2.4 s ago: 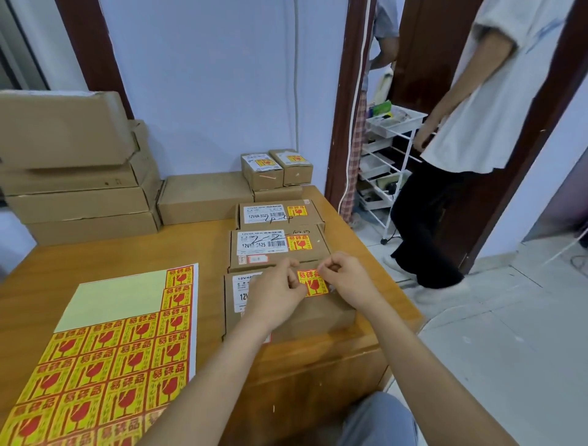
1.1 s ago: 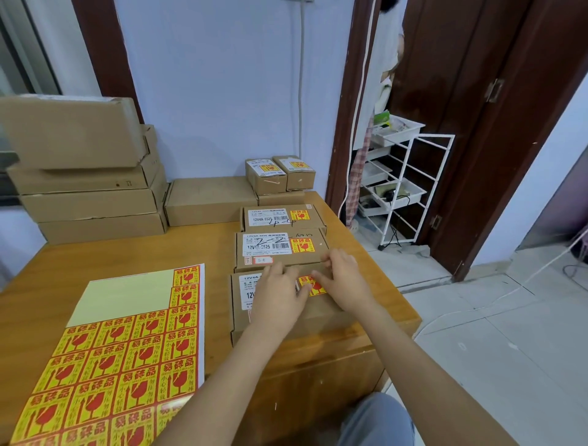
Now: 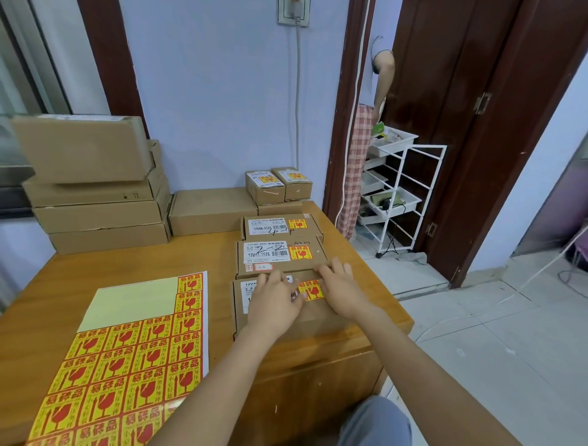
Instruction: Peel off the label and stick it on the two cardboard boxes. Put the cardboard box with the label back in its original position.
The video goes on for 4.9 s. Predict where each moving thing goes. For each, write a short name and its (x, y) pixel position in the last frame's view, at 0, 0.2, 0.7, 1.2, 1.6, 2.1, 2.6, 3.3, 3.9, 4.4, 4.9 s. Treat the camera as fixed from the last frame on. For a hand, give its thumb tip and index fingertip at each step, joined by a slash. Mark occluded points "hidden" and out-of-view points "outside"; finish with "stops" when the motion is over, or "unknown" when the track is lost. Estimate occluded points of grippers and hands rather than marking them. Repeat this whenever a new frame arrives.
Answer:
left hand: (306, 287)/(299, 272) (306, 287)/(298, 272) (310, 288)/(298, 275) (299, 292)/(301, 277) (263, 260)/(270, 260) (202, 217)/(201, 216) (199, 218)/(185, 203) (199, 221)/(191, 212) (199, 221)/(190, 214) (185, 210)/(177, 208) (177, 191)/(171, 192)
right hand: (320, 275)/(315, 265) (324, 277)/(316, 266) (315, 280)/(318, 266) (322, 286)/(312, 275) (278, 249)/(272, 253) (257, 211)/(254, 207) (250, 198)/(254, 189) (240, 223)/(233, 207) (250, 216)/(253, 207) (254, 211)/(253, 217) (254, 196)/(261, 195)

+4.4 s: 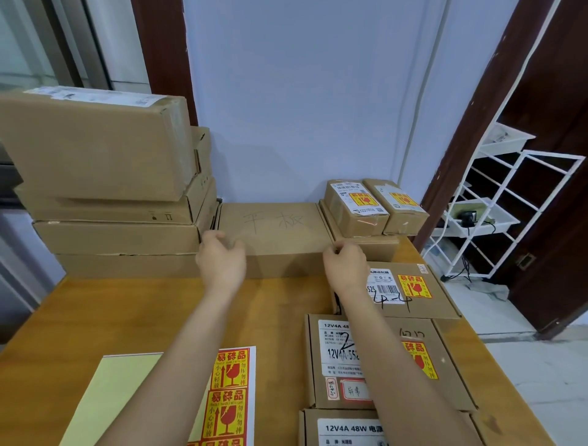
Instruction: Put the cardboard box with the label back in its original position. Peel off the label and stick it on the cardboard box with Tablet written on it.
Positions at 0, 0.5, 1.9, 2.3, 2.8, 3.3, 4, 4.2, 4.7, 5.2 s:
flat cardboard box with handwritten 平板 (Tablet): (274, 235) (276, 228) (299, 278) (330, 358) outside outside outside stops
sheet of yellow and red fragile stickers: (188, 418) (188, 418) (188, 418) (188, 418) (188, 418) (188, 418) (188, 418) (188, 418) (164, 428) outside
left hand: (234, 241)/(223, 234) (226, 216)/(218, 215) (209, 241)/(218, 254) (210, 311)/(227, 308) (252, 430)/(264, 412) outside/(307, 438) outside/(249, 434) outside outside/(140, 418) outside/(156, 391)
right hand: (329, 250)/(326, 258) (333, 229)/(341, 224) (393, 265)/(381, 245) (448, 345)/(424, 310) outside/(513, 428) outside outside outside outside outside/(179, 414)

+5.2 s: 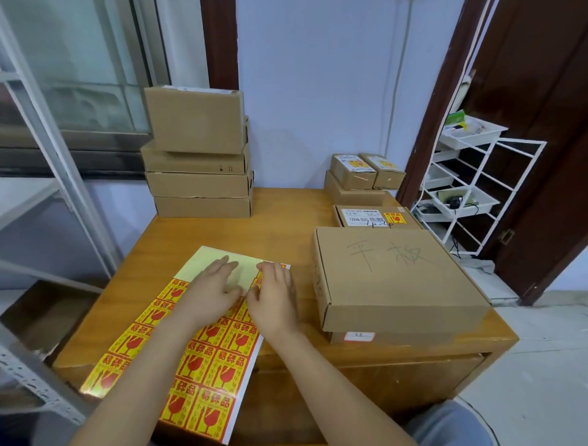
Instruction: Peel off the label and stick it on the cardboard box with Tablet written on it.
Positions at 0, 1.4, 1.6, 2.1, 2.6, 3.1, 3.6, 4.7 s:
sheet of yellow and red fragile stickers: (195, 329) (175, 332) stops
yellow and red fragile sticker: (274, 271) (274, 271) (274, 271) (274, 271) (274, 271) (274, 271) (274, 271) (260, 273)
left hand: (241, 285)/(237, 256) (250, 287)/(243, 258) (251, 287)/(244, 257) (248, 285)/(246, 265) stops
right hand: (253, 282)/(255, 261) (264, 278)/(249, 271) (266, 278)/(251, 275) (265, 279)/(247, 277) (264, 281)/(247, 276) (266, 276)/(247, 278) (264, 276)/(248, 279) (258, 274)/(249, 264)

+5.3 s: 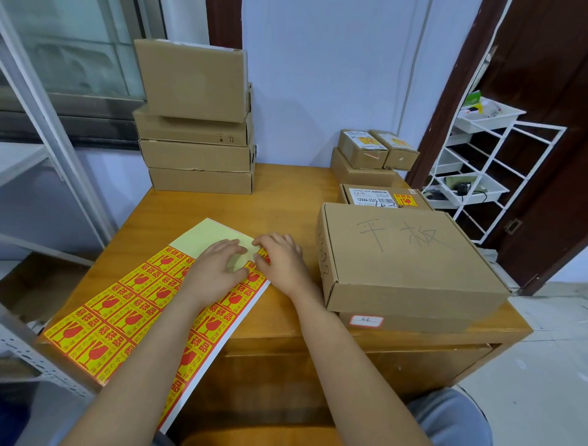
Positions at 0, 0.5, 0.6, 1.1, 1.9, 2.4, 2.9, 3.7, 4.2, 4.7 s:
right hand: (255, 252)/(252, 243) (266, 248)/(268, 253) (267, 248)/(268, 253) (270, 246)/(269, 252) (264, 253)/(269, 262) (268, 250)/(273, 260) (270, 247)/(274, 259) (273, 243)/(262, 245) (275, 248)/(271, 249) (269, 253)/(258, 245)

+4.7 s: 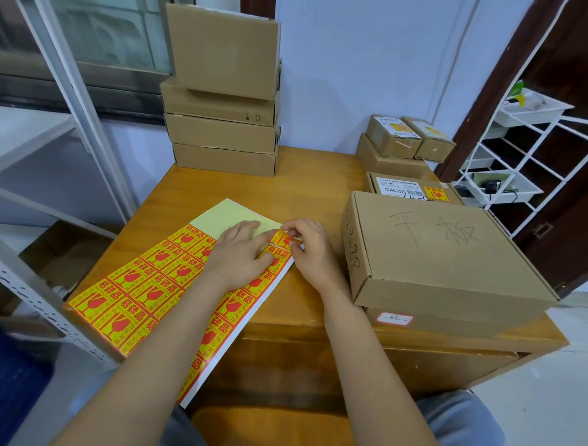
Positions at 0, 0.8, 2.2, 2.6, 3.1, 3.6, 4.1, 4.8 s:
sheet of yellow and red fragile stickers: (188, 290) (188, 290) (190, 290) (188, 286) (197, 278) stops
yellow and red fragile sticker: (284, 241) (286, 234) (300, 230) (275, 237) (375, 220) (502, 237) (453, 243) (469, 236)
left hand: (274, 247)/(275, 224) (274, 248)/(272, 227) (274, 250)/(273, 242) (265, 245)/(254, 253) (376, 188)/(360, 212) (485, 231)/(493, 240) (443, 231)/(446, 239) (453, 220)/(446, 240)
right hand: (291, 238)/(281, 230) (291, 230)/(283, 216) (308, 231)/(304, 215) (290, 238)/(283, 217) (386, 220)/(408, 188) (504, 223)/(523, 193) (461, 236)/(465, 216) (471, 223)/(481, 207)

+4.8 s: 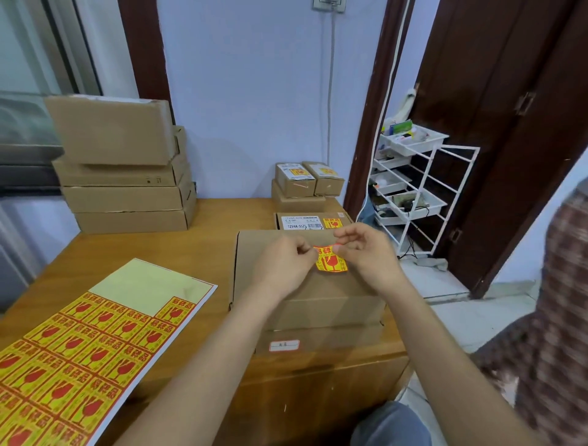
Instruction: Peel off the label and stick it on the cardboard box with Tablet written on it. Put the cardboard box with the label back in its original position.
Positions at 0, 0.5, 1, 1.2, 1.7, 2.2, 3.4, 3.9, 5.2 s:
flat cardboard box with handwritten 平板 (Tablet): (311, 274) (311, 274) (311, 274) (311, 274) (311, 274) (311, 274) (311, 274) (299, 276) (240, 177)
yellow and red fragile sticker: (330, 259) (328, 268) (326, 269) (326, 269) (329, 270) (325, 269) (325, 269) (319, 270) (256, 177)
left hand: (315, 248)/(308, 266) (312, 256)/(310, 266) (314, 258)/(309, 266) (308, 255)/(303, 260) (315, 258)/(320, 258) (300, 254)/(294, 272) (291, 251)/(297, 237) (246, 260)/(240, 250) (202, 184)/(199, 171)
right hand: (331, 248)/(333, 235) (329, 257)/(329, 245) (329, 259)/(325, 245) (337, 257)/(329, 239) (342, 256)/(321, 260) (346, 251)/(339, 252) (346, 257)/(335, 237) (358, 261)/(348, 265) (277, 176)/(288, 174)

